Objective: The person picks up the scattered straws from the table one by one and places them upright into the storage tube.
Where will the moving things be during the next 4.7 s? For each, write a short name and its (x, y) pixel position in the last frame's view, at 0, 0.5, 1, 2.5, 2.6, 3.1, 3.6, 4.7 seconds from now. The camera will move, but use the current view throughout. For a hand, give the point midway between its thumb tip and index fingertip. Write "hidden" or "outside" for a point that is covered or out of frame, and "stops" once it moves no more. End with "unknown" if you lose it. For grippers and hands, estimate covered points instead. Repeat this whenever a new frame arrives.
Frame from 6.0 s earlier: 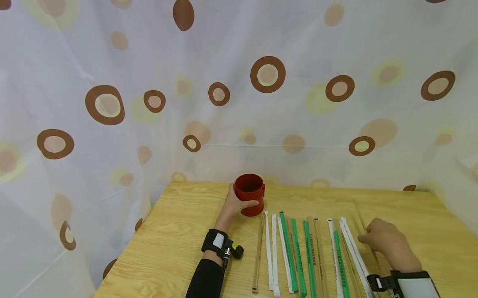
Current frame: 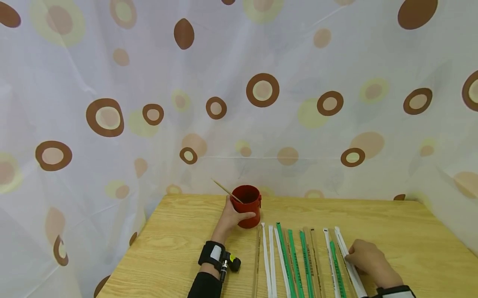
white paper-wrapped straw: (351, 261) (350, 260) (350, 258) (351, 217) (351, 216) (350, 216) (330, 226) (243, 188)

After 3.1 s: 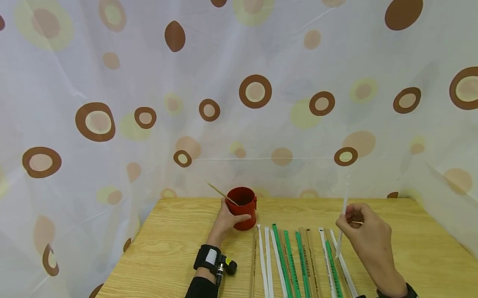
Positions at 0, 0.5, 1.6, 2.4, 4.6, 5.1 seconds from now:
white paper-wrapped straw: (344, 215) (324, 226) (238, 190) (231, 196) (228, 199) (228, 199)
right hand: (344, 211) (325, 217) (245, 188) (238, 197) unknown

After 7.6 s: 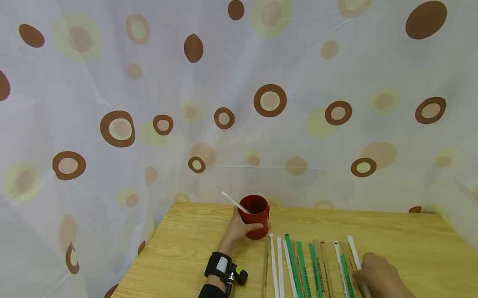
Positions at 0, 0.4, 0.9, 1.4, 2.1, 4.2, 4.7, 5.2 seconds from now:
white paper-wrapped straw: (359, 268) (340, 240) (317, 220) (305, 209) (258, 201) (240, 203) stops
right hand: (358, 267) (339, 233) (320, 215) (308, 206) (263, 197) unknown

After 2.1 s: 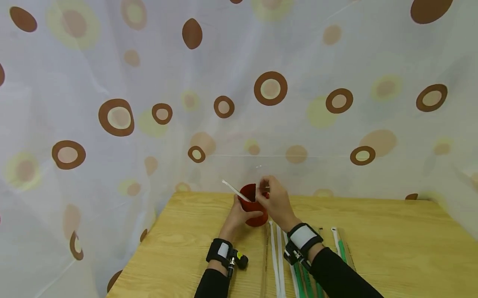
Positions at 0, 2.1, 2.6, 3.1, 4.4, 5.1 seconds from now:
white paper-wrapped straw: (258, 190) (240, 193) stops
brown paper-wrapped straw: (352, 262) (352, 262) (352, 258) (351, 254) (350, 221) (340, 221)

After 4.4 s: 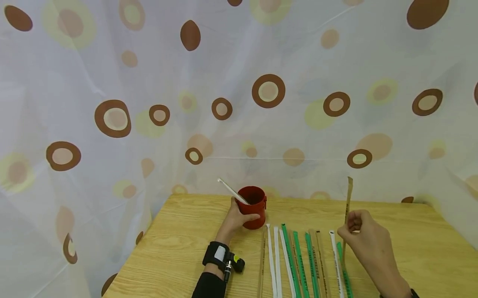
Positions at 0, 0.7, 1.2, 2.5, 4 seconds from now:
brown paper-wrapped straw: (347, 223) (337, 223) (317, 226) (243, 191) hidden
right hand: (347, 220) (338, 223) (317, 221) (251, 193) (289, 208)

